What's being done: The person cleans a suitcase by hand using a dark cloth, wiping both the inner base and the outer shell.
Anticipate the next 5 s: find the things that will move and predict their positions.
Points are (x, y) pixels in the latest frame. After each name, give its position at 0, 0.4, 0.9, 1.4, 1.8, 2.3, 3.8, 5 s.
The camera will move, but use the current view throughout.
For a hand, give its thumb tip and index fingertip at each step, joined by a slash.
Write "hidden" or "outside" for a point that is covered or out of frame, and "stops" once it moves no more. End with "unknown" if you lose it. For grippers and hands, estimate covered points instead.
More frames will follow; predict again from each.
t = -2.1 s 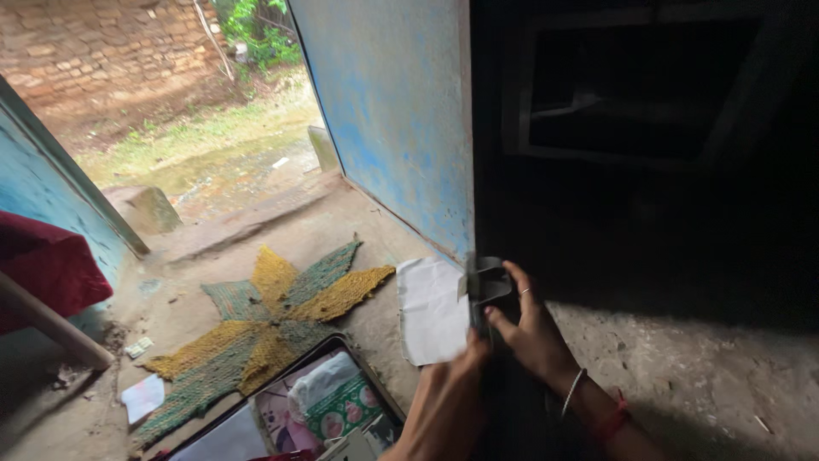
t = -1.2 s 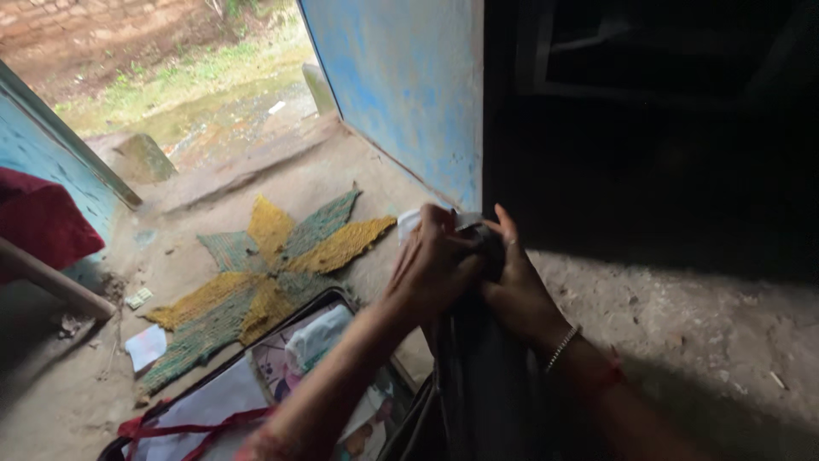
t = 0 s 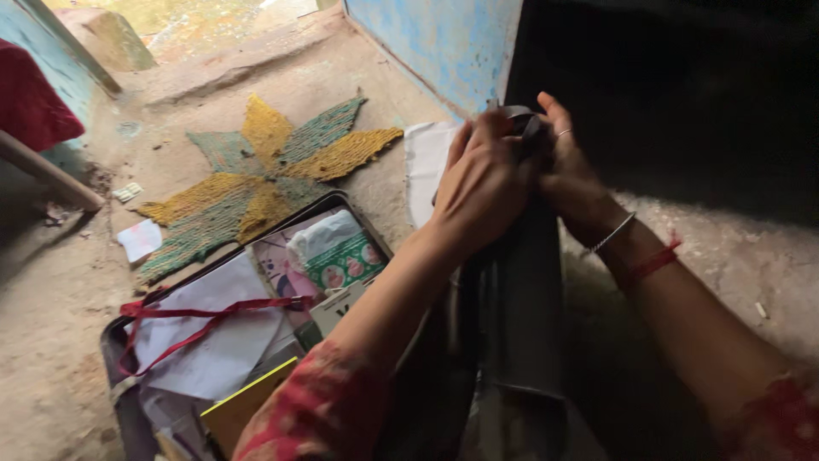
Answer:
dark grey suitcase lid: (518, 327) (533, 323) (535, 321) (545, 324) (555, 314) (527, 311) (532, 351) (532, 371)
dark cloth: (429, 346) (442, 338) (441, 341) (449, 341) (426, 248) (513, 390) (477, 447) (445, 403)
left hand: (536, 155)/(516, 128) (523, 152)/(496, 125) (539, 148)/(534, 97) (543, 141)/(535, 115) (397, 84)/(371, 64) (520, 420)/(514, 330) (438, 394)/(441, 359) (433, 320)/(439, 291)
right hand: (508, 171)/(544, 94) (517, 169)/(557, 95) (520, 167)/(568, 100) (532, 163)/(569, 99) (572, 160)/(608, 101) (503, 240)/(492, 216) (483, 260)/(483, 244) (516, 283)/(511, 275)

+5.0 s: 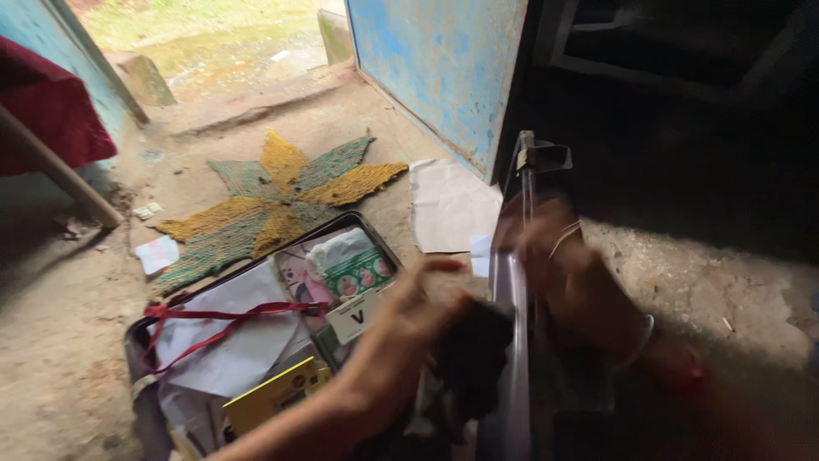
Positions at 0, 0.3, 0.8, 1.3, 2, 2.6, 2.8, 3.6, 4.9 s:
dark grey suitcase lid: (540, 330) (553, 335) (575, 283) (541, 258) (586, 274) (572, 274) (577, 270) (583, 264) (585, 268)
dark cloth: (471, 359) (413, 317) (440, 250) (401, 221) (404, 311) (399, 313) (396, 309) (420, 281) (470, 204)
left hand: (460, 289)/(461, 270) (390, 200)/(395, 156) (424, 237)/(401, 188) (383, 207)/(353, 169) (530, 219)/(492, 172) (522, 203)/(488, 166) (515, 203)/(479, 168) (515, 206)/(476, 177) (476, 234)/(461, 208)
right hand: (525, 256)/(518, 258) (519, 282)/(566, 312) (558, 186)/(562, 171) (524, 139)/(566, 183) (492, 160)/(512, 166) (489, 150)/(502, 161) (488, 150)/(503, 167) (487, 158)/(503, 171) (499, 167)/(495, 187)

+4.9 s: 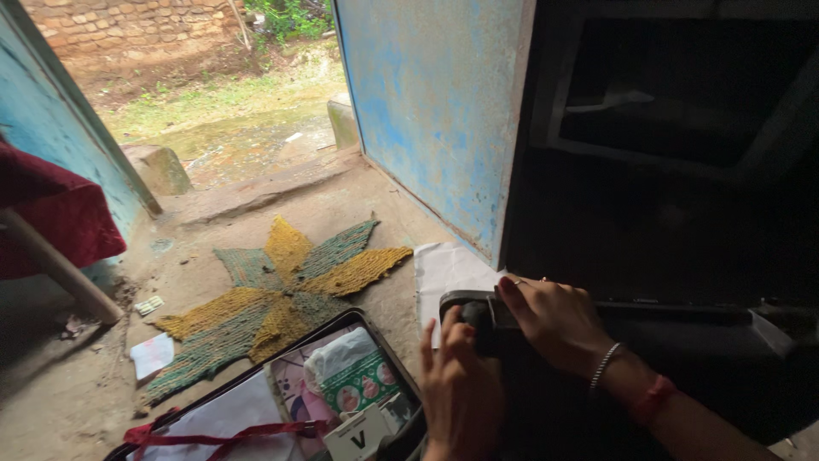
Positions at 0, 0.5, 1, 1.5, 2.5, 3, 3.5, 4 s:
dark grey suitcase lid: (608, 397) (635, 406) (627, 412) (614, 405) (608, 369) (621, 348) (626, 344) (642, 355)
dark cloth: (476, 320) (434, 373) (426, 372) (428, 343) (446, 389) (484, 358) (484, 360) (503, 366)
left hand: (483, 352)/(466, 326) (487, 337)/(479, 320) (473, 339)/(463, 313) (460, 345)/(449, 315) (480, 362)/(466, 325) (545, 316)/(532, 283) (541, 328)/(529, 291) (584, 340)/(560, 306)
right hand: (505, 282)/(503, 292) (542, 292)/(517, 252) (525, 292)/(510, 254) (525, 292)/(512, 255) (527, 229)/(511, 224) (525, 221)/(510, 256) (531, 220)/(515, 253) (554, 208)/(508, 246)

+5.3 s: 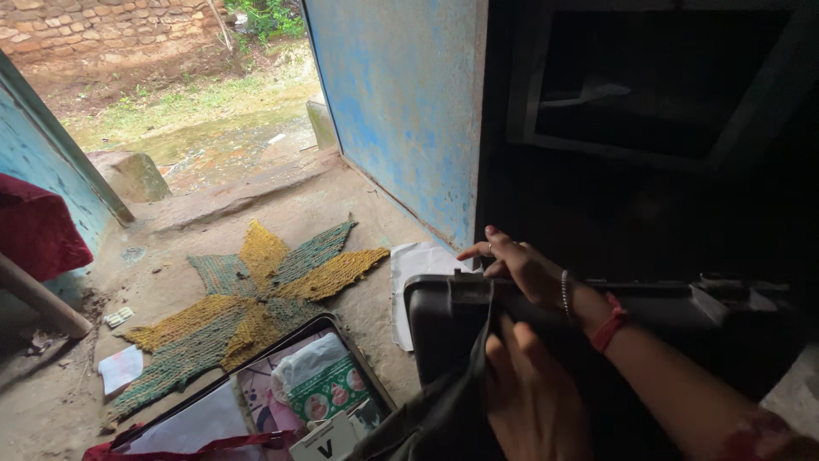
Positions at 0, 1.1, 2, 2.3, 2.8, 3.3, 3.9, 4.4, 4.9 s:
dark grey suitcase lid: (595, 378) (585, 372) (551, 358) (534, 346) (508, 357) (533, 347) (556, 350) (523, 336) (517, 334)
dark cloth: (454, 403) (458, 408) (432, 347) (543, 355) (556, 355) (440, 312) (547, 329) (577, 353) (455, 415)
left hand: (548, 353)/(517, 327) (543, 352)/(518, 316) (489, 325)/(472, 293) (642, 348)/(610, 292) (657, 371)/(614, 312) (498, 279)/(461, 261) (519, 312)/(525, 296) (628, 408)/(613, 343) (549, 363)/(524, 311)
right hand: (491, 225)/(458, 256) (481, 278)/(461, 267) (612, 235)/(618, 278) (624, 230)/(617, 289) (622, 224)/(601, 283) (592, 262)/(624, 296) (580, 279)/(600, 313) (567, 279)/(570, 319) (545, 261)/(554, 285)

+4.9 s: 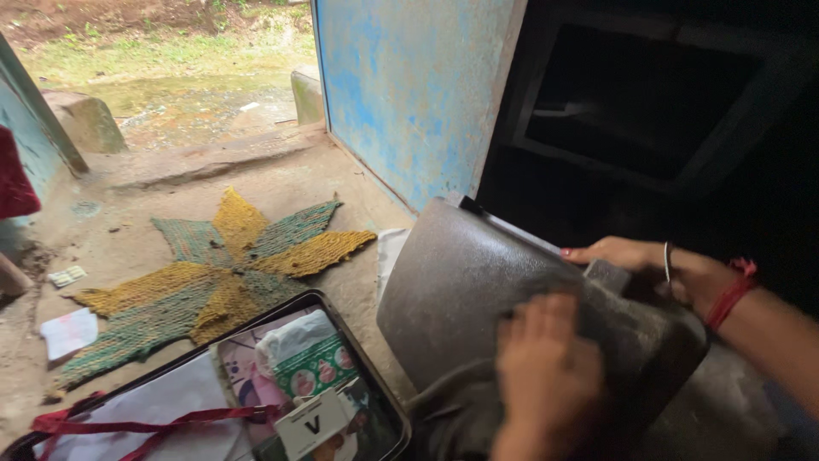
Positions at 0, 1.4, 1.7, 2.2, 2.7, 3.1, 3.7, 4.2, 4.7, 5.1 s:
dark grey suitcase lid: (525, 320) (456, 277) (458, 278) (445, 277) (438, 275) (442, 283) (422, 291) (418, 277) (430, 272) (413, 257)
dark cloth: (480, 391) (457, 284) (395, 311) (435, 240) (465, 230) (391, 282) (385, 184) (438, 316) (437, 254) (427, 227)
left hand: (580, 347)/(557, 295) (516, 270)/(494, 224) (386, 281)/(381, 256) (436, 260)/(428, 220) (480, 269)/(475, 231) (407, 291)/(391, 254) (450, 207)/(439, 169) (484, 348)/(485, 327) (479, 290)/(484, 252) (463, 278)/(454, 232)
right hand: (564, 251)/(565, 276) (536, 152)/(540, 168) (521, 156)/(523, 168) (487, 147)/(476, 155) (504, 144)/(491, 149) (510, 146)/(463, 172) (443, 173)/(416, 168) (440, 143)/(427, 142) (444, 115)/(431, 120) (440, 109)/(424, 114)

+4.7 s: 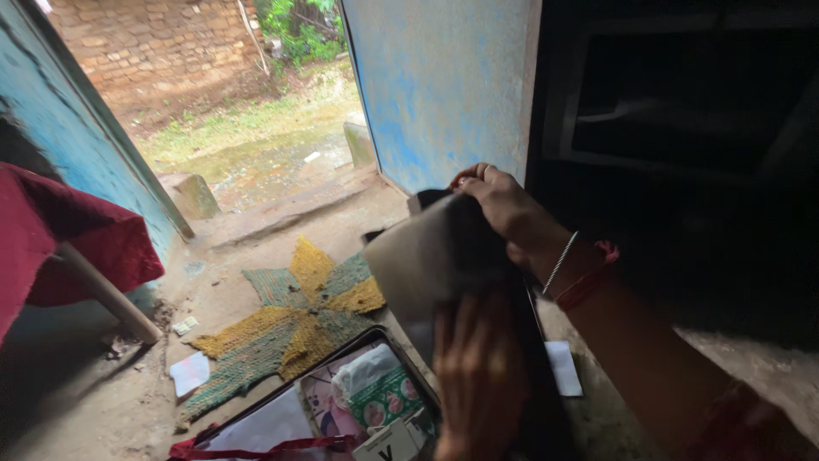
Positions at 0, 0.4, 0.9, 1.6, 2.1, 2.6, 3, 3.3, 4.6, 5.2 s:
dark grey suitcase lid: (467, 314) (451, 301) (459, 293) (481, 284) (474, 308) (479, 323) (522, 316) (542, 300) (531, 322) (570, 414)
dark cloth: (467, 301) (458, 275) (472, 261) (499, 348) (467, 196) (491, 211) (466, 369) (551, 342) (495, 414) outside
left hand: (509, 331)/(509, 295) (496, 318)/(482, 277) (503, 308)/(491, 269) (535, 378)/(531, 360) (511, 226)/(495, 184) (513, 218)/(498, 194) (476, 363)/(462, 341) (606, 387)/(584, 350) (517, 428)/(490, 409) outside
right hand: (461, 174)/(451, 179) (458, 168)/(445, 173) (482, 162)/(473, 165) (508, 143)/(498, 145) (525, 146)/(485, 180) (540, 165)/(494, 194) (579, 173)/(561, 187) (636, 174)/(615, 190) (669, 300)/(664, 305) (675, 409)/(707, 398)

